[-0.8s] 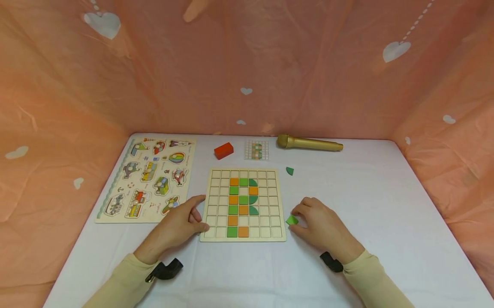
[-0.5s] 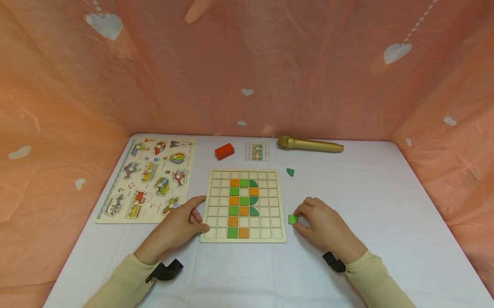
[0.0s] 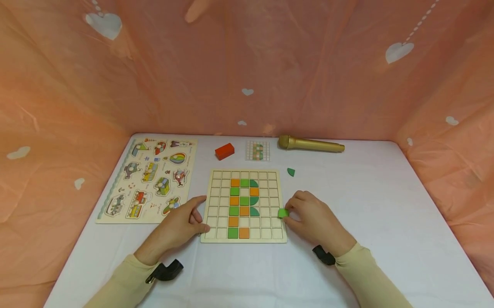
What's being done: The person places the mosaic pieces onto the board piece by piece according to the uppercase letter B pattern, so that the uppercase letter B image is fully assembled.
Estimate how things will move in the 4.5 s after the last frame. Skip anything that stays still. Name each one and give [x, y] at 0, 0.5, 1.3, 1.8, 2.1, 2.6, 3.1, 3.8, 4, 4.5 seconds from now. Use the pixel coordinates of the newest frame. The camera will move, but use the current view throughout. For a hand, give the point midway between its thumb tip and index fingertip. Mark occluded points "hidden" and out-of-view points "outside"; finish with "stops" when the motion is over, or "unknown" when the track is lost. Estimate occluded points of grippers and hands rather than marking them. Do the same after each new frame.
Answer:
light green square tile: [283, 213] [257, 217] [255, 221] stops
dark green quarter-circle tile: [291, 172] [291, 172] [291, 172] [291, 172] [291, 172] [291, 172] [289, 171] [287, 187] [281, 196] [262, 224]
right hand: [283, 217] [257, 220] [253, 224] [255, 223] [266, 211] [294, 184] [286, 174] [281, 189] [276, 200] [256, 227]

